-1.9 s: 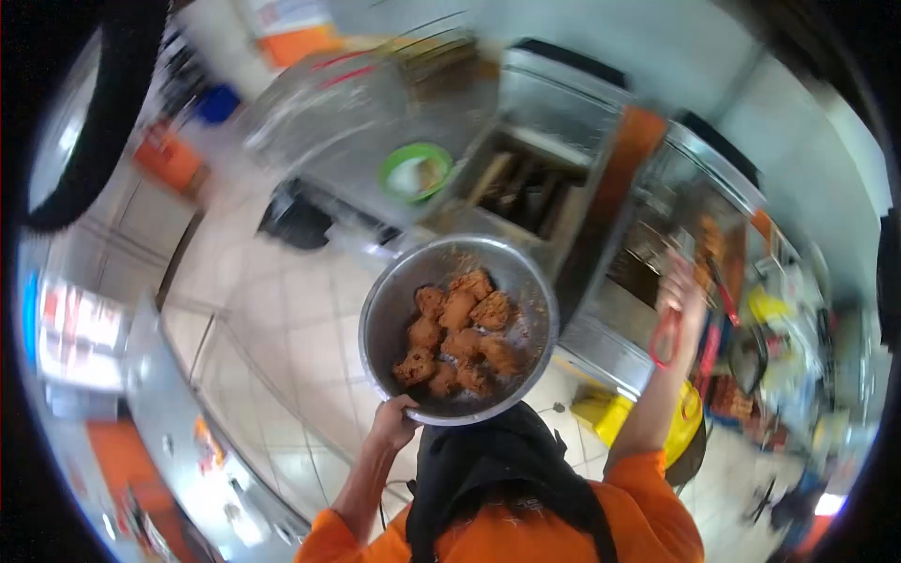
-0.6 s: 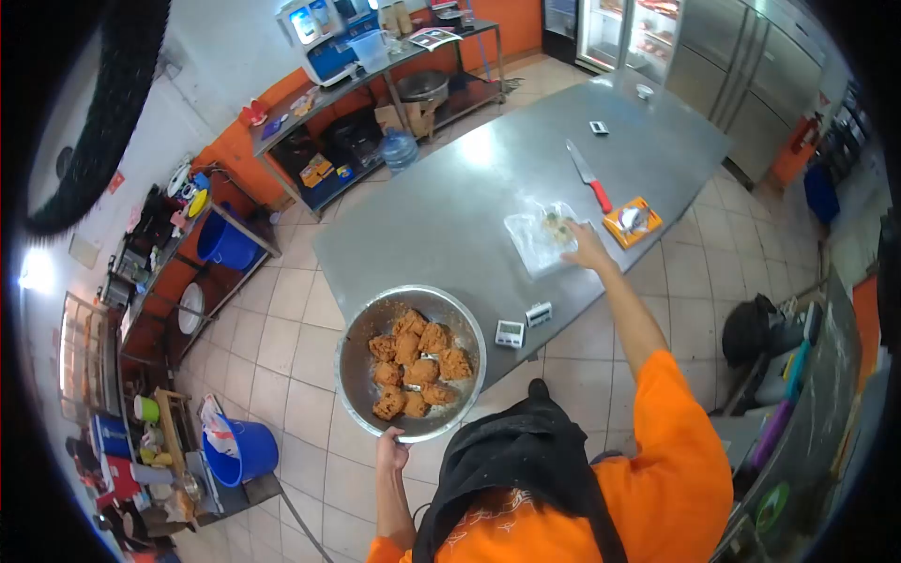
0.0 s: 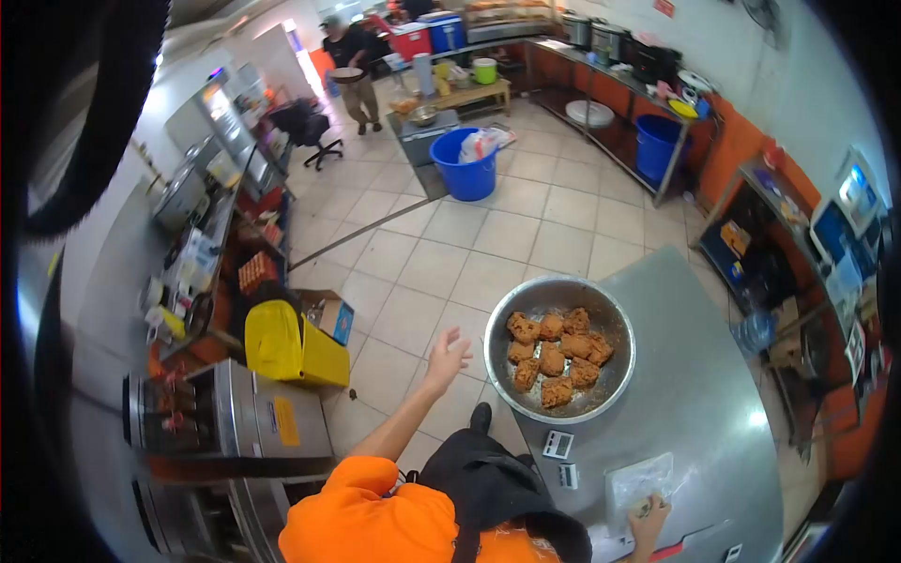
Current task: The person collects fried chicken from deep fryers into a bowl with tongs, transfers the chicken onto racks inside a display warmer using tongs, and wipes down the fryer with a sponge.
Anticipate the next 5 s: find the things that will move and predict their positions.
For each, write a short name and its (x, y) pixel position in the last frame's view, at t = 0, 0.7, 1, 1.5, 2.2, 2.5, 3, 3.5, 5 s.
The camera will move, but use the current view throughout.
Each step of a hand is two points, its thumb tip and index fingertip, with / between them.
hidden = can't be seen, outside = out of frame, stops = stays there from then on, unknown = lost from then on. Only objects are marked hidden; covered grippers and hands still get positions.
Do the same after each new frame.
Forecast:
pale raw food pieces: (643, 507) (470, 464) (362, 413) (138, 412) (130, 425) (134, 416) (134, 419) (125, 416) (136, 423)
left hand: (466, 340)/(457, 328) (427, 410)/(428, 401) (322, 440)/(330, 430) (216, 488)/(219, 484) (123, 428)/(130, 429) (128, 418)/(132, 416) (130, 419)/(131, 417) (117, 419)/(121, 414) (235, 513)/(246, 503)
right hand: (631, 516)/(653, 498) (635, 481)/(642, 481) (367, 431)/(362, 403) (134, 415)/(133, 413) (130, 423)/(128, 426) (127, 414)/(128, 418) (127, 413)/(125, 415) (110, 407)/(123, 410) (153, 419)/(157, 422)

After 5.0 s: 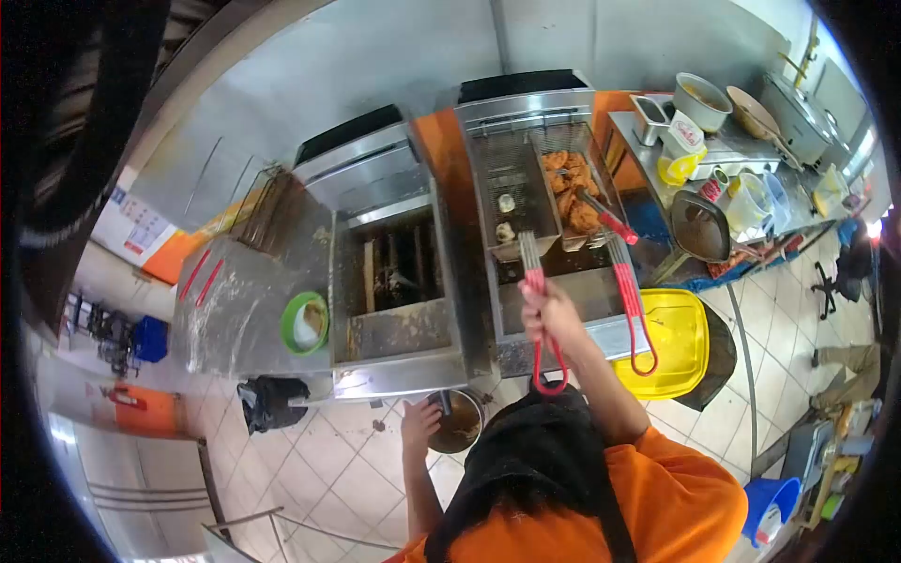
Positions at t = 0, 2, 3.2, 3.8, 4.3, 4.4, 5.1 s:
red-handled metal tongs: (607, 217) hidden outside hidden hidden hidden hidden
left hand: (405, 403)/(427, 402) (522, 562)/(532, 558) outside unknown
right hand: (529, 291)/(526, 292) (402, 344)/(398, 330) outside unknown

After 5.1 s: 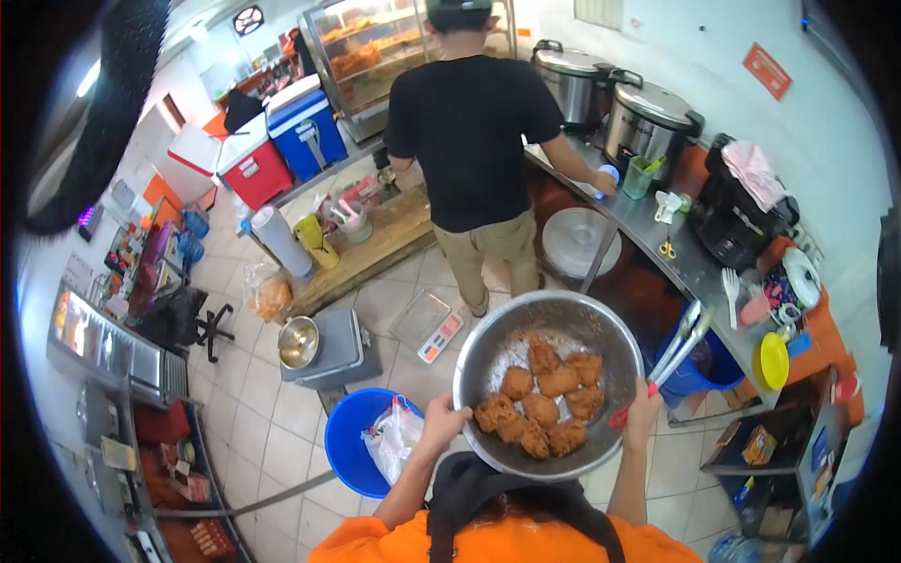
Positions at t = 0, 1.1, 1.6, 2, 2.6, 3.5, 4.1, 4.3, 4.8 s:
large steel bowl: (549, 386) (390, 183) (442, 121) (470, 111) stops
red-handled metal tongs: (666, 362) (430, 115) (488, 83) (505, 63) (514, 57) (478, 61) (473, 54) stops
sliding glass warmer door: (463, 48) (463, 48) (463, 48) (463, 48) (462, 34) (427, 26) (434, 15) stops
fried chicken piece: (558, 381) (396, 175) (449, 117) (473, 106) stops
fried chicken piece: (542, 355) (378, 158) (436, 101) (461, 92) (468, 88) (472, 88) (470, 95) stops
fried chicken piece: (584, 367) (401, 147) (455, 96) (479, 89) (485, 86) (488, 88) stops
fried chicken piece: (517, 383) (378, 173) (433, 109) (457, 101) stops
left hand: (468, 416)/(468, 401) (362, 207)/(357, 208) (421, 126)/(418, 124) (447, 110)/(445, 110) (452, 100)/(447, 103) stops
right hand: (638, 381)/(634, 388) (421, 127)/(425, 136) (480, 90)/(480, 95) (500, 71)/(505, 76) (515, 62)/(517, 63) (483, 64)/(484, 65) (475, 56)/(479, 60) (473, 52)/(475, 58) (457, 50)/(463, 52)

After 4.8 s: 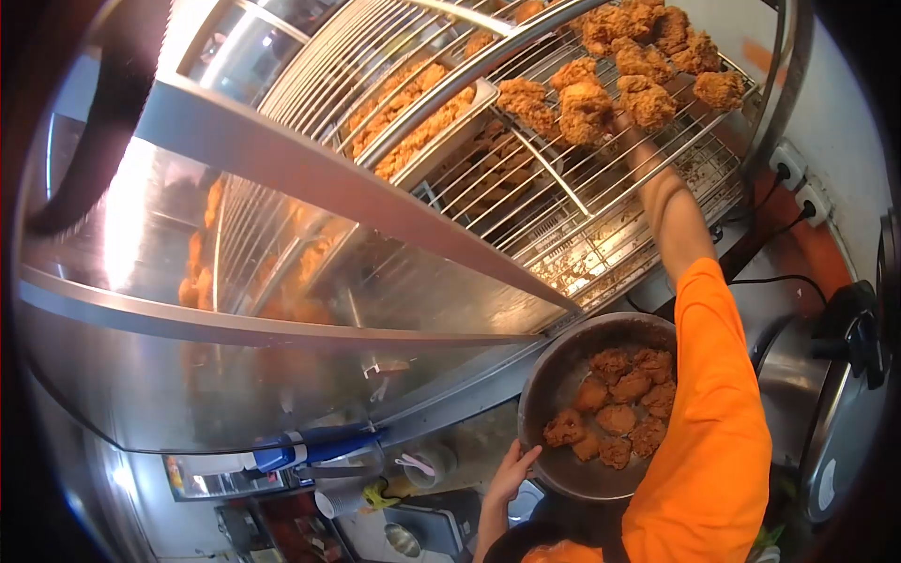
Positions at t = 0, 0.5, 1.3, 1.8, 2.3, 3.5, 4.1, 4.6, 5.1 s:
red-handled metal tongs: (637, 164) (634, 138) (645, 175) (612, 138) (703, 146) hidden hidden hidden hidden
right hand: (577, 119)/(597, 116) (648, 162)/(667, 152) (643, 172)/(646, 187) (621, 137)/(636, 138) (712, 167)/(714, 142) (709, 152)/(716, 127) (708, 139)/(720, 126) (722, 150)/(739, 147) (705, 130)/(718, 123)

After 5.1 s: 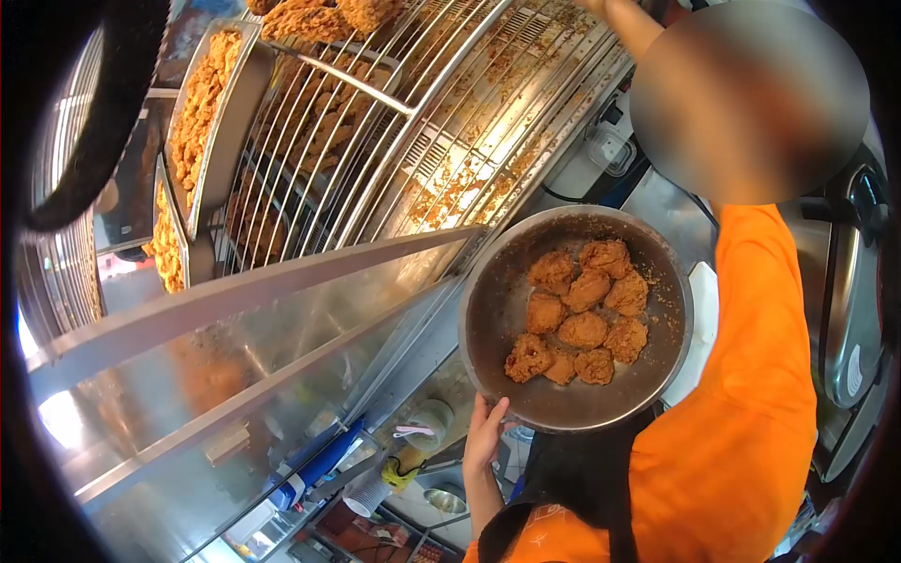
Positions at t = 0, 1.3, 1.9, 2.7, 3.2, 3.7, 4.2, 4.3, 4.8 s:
large steel bowl: (576, 318) (556, 383) (562, 384) (570, 368) (574, 358) stops
red-handled metal tongs: hidden (630, 352) (640, 320) (617, 313) (654, 333) (473, 70) (626, 335) (612, 315) (620, 355)
fried chicken piece: (586, 290) (562, 372) (572, 374) (584, 343) (579, 330) hidden hidden hidden hidden
fried chicken piece: (550, 272) (525, 357) (533, 361) (542, 335) (543, 321) (548, 308) (544, 319) stops
fried chicken piece: (605, 258) (583, 355) (592, 355) (593, 324) (597, 311) (601, 298) (596, 311) (597, 311) (606, 303)
fried chicken piece: (543, 312) (521, 383) (527, 386) (526, 372) (527, 360) stops
left hand: (503, 400)/(497, 382) (480, 430)/(490, 404) (479, 431)/(492, 412) (479, 428)/(492, 405) stops
right hand: outside (663, 379)/(674, 357) (684, 335)/(675, 302) (655, 327)/(660, 283) (684, 357)/(693, 341) (494, 90)/(539, 105) (654, 364)/(668, 338) (637, 343)/(646, 322) (633, 369)/(630, 376)

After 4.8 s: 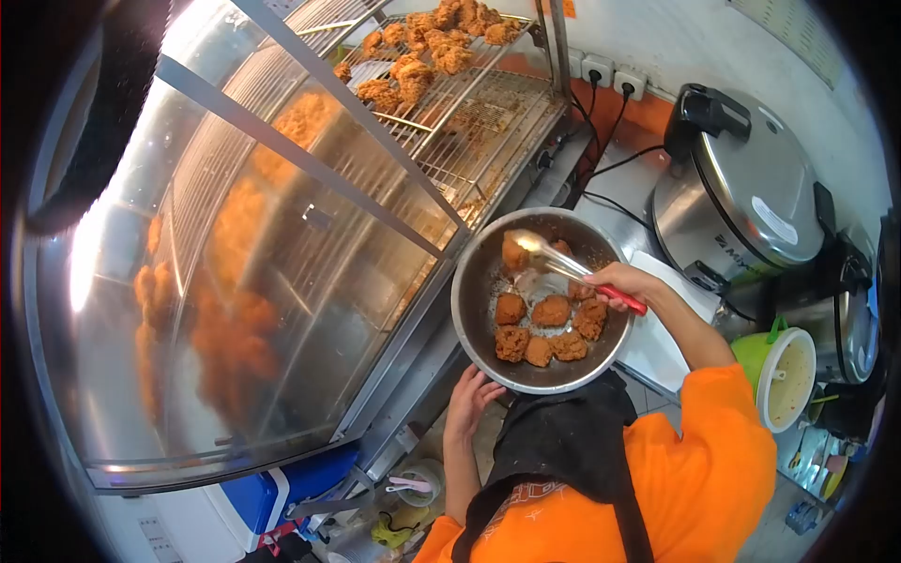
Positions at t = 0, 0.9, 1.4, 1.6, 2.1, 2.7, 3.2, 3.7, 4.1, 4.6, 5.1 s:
red-handled metal tongs: (574, 272) (588, 242) (577, 271) (579, 268) (564, 244) (527, 109) (544, 307) (551, 302) (551, 304) (543, 312) (546, 300)
fried chicken piece: (558, 251) (545, 261) (521, 264) (520, 263) (502, 227) hidden hidden hidden hidden hidden hidden
fried chicken piece: (510, 308) (503, 309) (507, 312) (506, 310) (506, 308) (504, 306) (503, 309) (493, 315) (486, 316) (493, 295) (493, 273)
right hand: (586, 277)/(590, 293) (610, 257)/(627, 241) (602, 284)/(609, 289) (605, 281)/(617, 288) (586, 252)/(591, 267) (527, 118)/(546, 129) (563, 321)/(570, 305) (563, 311)/(583, 319) (560, 309)/(579, 319) (552, 313)/(575, 324) (557, 311)/(573, 328)

